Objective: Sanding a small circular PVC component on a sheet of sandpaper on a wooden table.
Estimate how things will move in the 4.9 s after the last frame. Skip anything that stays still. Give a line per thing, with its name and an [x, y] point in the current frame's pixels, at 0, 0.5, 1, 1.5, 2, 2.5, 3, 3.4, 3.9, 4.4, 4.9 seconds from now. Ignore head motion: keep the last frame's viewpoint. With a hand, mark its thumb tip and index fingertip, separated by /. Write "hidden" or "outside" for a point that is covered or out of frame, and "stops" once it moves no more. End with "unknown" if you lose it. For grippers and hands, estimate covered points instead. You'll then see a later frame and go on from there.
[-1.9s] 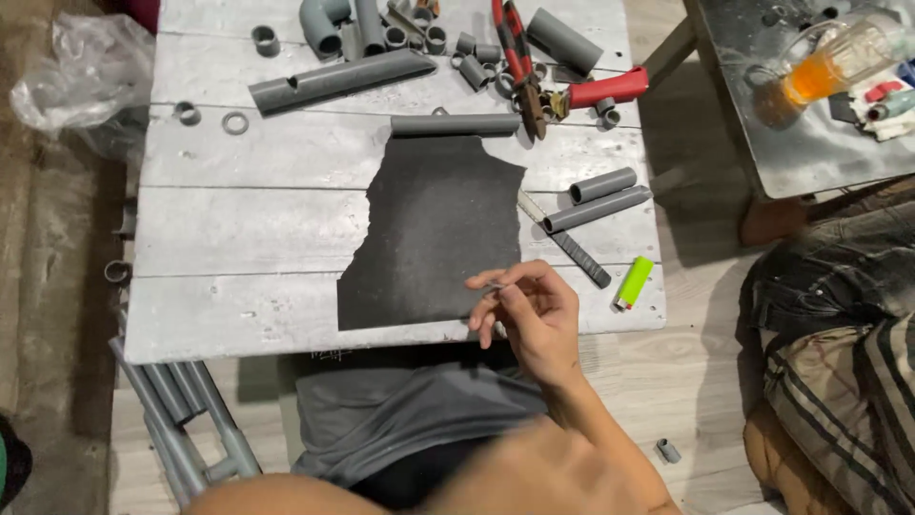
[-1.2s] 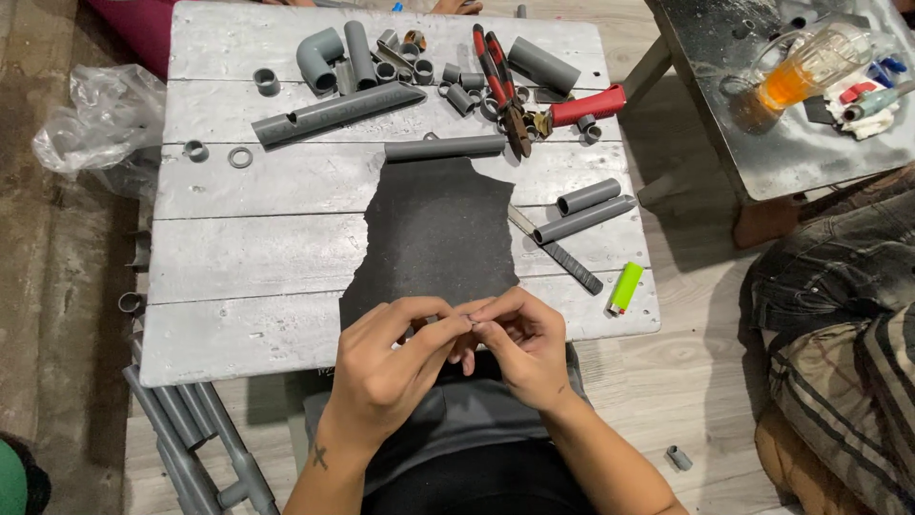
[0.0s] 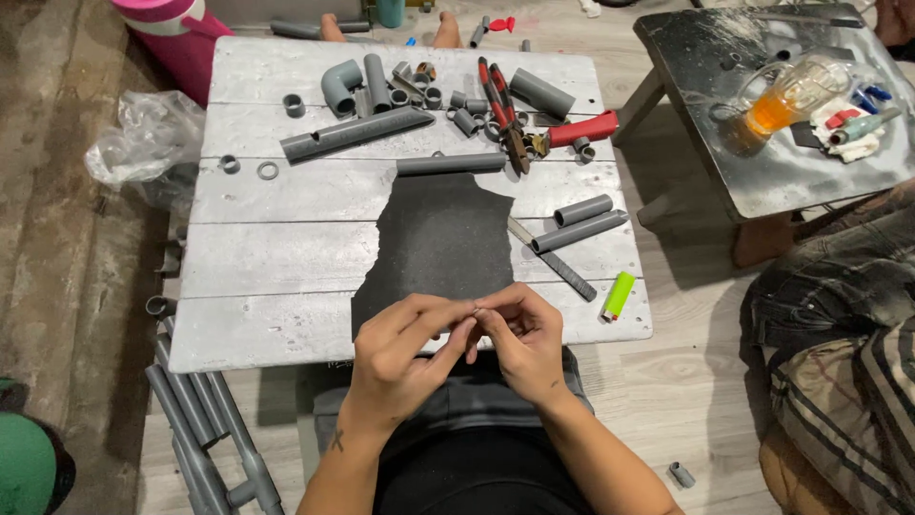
small thin gray PVC ring: [475, 309] [415, 310] [391, 228] [447, 293] [446, 325] [454, 328] [416, 312] [389, 311] [394, 282] [405, 290] [408, 292]
left hand: [469, 316]/[465, 308] [379, 304]/[377, 262] [386, 316]/[381, 267] [388, 309]/[392, 267] [445, 327]/[438, 321] [447, 331]/[443, 328] [415, 318]/[415, 315] [394, 318]/[395, 314] [388, 305]/[369, 273] [391, 306]/[372, 272] [389, 313]/[372, 272]
right hand: [478, 311]/[476, 312] [422, 313]/[418, 312] [400, 240]/[405, 247] [449, 297]/[442, 291] [455, 311]/[458, 320] [463, 318]/[462, 325] [423, 322]/[420, 306] [409, 325]/[392, 312] [405, 293]/[392, 286] [419, 305]/[401, 293] [421, 305]/[404, 294]

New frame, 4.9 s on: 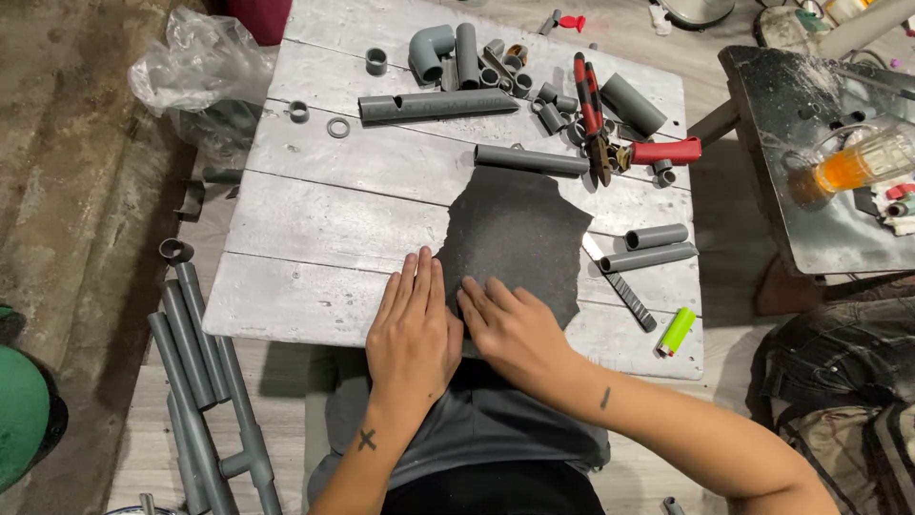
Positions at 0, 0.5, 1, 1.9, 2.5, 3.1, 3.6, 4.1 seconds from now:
small thin gray PVC ring: [466, 288] [503, 238] [540, 292] [524, 276] [512, 227] [498, 213] [484, 268] [527, 295]
left hand: [447, 307]/[437, 261] [439, 317]/[437, 263] [447, 317]/[437, 261] [478, 308]/[457, 249] stops
right hand: [477, 304]/[461, 289] [507, 245]/[493, 225] [549, 298]/[539, 287] [510, 316]/[517, 280] [507, 270]/[500, 234] [502, 267]/[488, 220] [494, 323]/[475, 268] [536, 352]/[518, 295]

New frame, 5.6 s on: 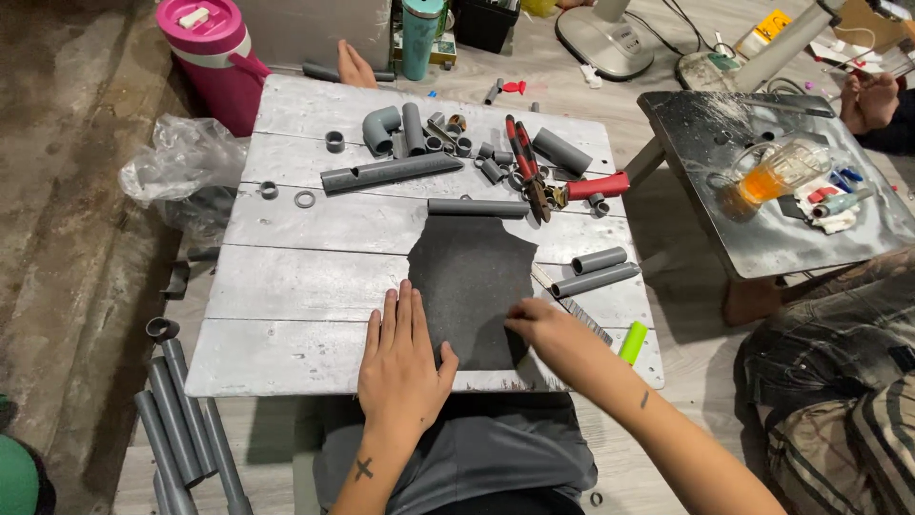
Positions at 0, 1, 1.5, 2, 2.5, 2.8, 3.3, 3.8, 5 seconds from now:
small thin gray PVC ring: [512, 318] [480, 333] [499, 263] [440, 311] [507, 294] [449, 328] [507, 299] [477, 255] [437, 309]
right hand: [523, 338]/[505, 325] [487, 353]/[484, 341] [511, 287]/[500, 288] [446, 333]/[451, 326] [518, 317]/[504, 310] [451, 350]/[456, 341] [524, 321]/[501, 307] [489, 281]/[482, 282] [447, 334]/[450, 331]

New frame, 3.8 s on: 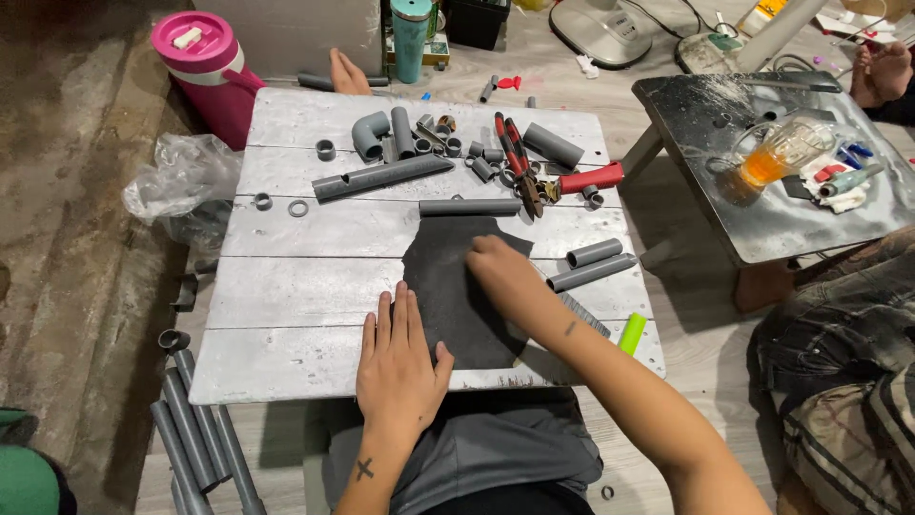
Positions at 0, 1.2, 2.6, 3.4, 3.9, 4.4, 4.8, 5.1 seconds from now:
small thin gray PVC ring: [473, 252] [436, 308] [434, 287] [454, 254] [440, 288] [444, 300] [495, 293] [440, 280]
right hand: [487, 277]/[480, 279] [446, 332]/[449, 329] [450, 316]/[449, 312] [463, 277]/[465, 277] [448, 307]/[449, 305] [455, 321]/[456, 319] [497, 313]/[499, 311] [447, 301]/[451, 299]

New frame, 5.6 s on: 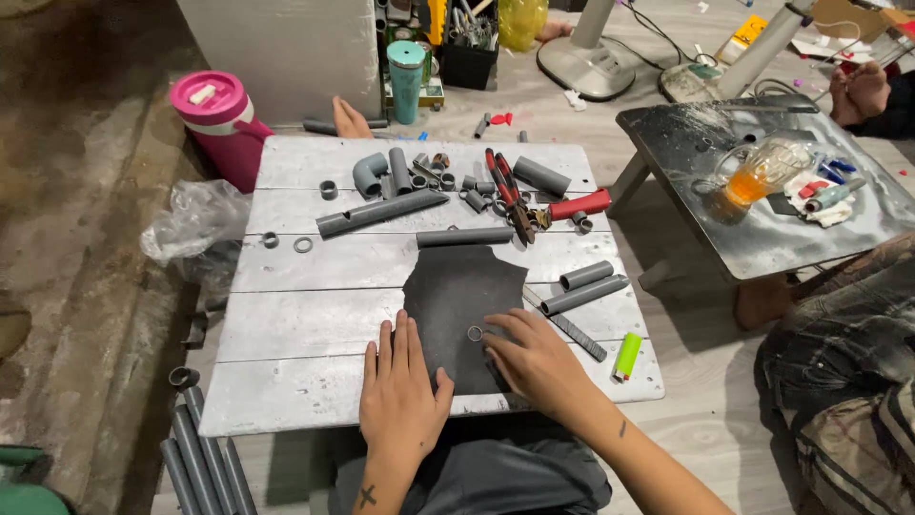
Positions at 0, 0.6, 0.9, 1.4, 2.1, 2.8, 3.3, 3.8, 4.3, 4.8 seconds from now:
small thin gray PVC ring: [475, 333] [476, 333] [484, 341] [486, 337] [564, 319] [532, 333] [500, 346] [520, 373] [571, 452] [552, 420]
right hand: [491, 349]/[485, 339] [470, 370]/[473, 338] [499, 363]/[494, 346] [484, 344]/[489, 332] [569, 324]/[562, 309] [539, 338]/[533, 328] [505, 357]/[509, 334] [519, 388]/[530, 361] [605, 472]/[591, 457] [567, 426]/[576, 413]

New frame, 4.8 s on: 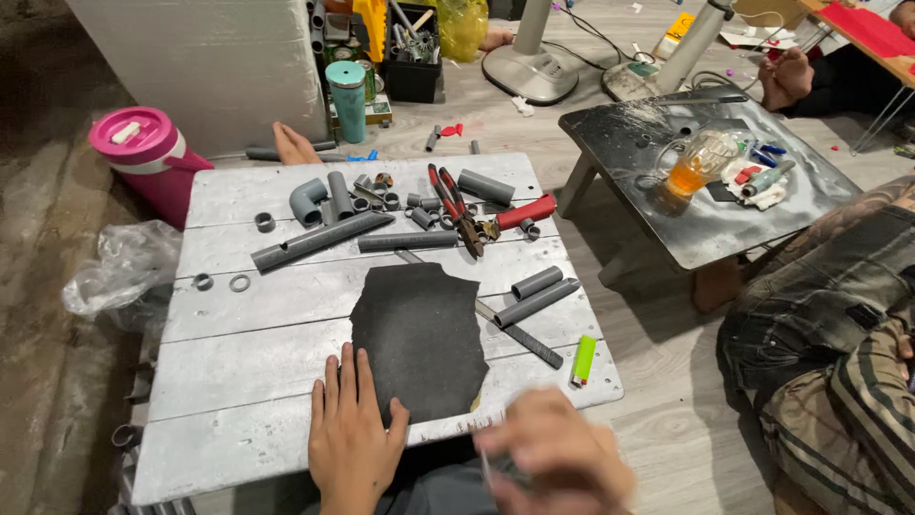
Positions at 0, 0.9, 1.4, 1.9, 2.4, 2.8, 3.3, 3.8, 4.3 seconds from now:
small thin gray PVC ring: [486, 466] [442, 365] [435, 372] [457, 351] [452, 340] [406, 326] [417, 367] [415, 368] [427, 377]
right hand: [505, 468]/[514, 452] [446, 379]/[453, 386] [439, 387]/[447, 401] [451, 376]/[457, 378] [455, 357]/[449, 349] [410, 336]/[407, 336] [433, 382]/[426, 374] [412, 413]/[412, 370] [435, 425]/[423, 386]

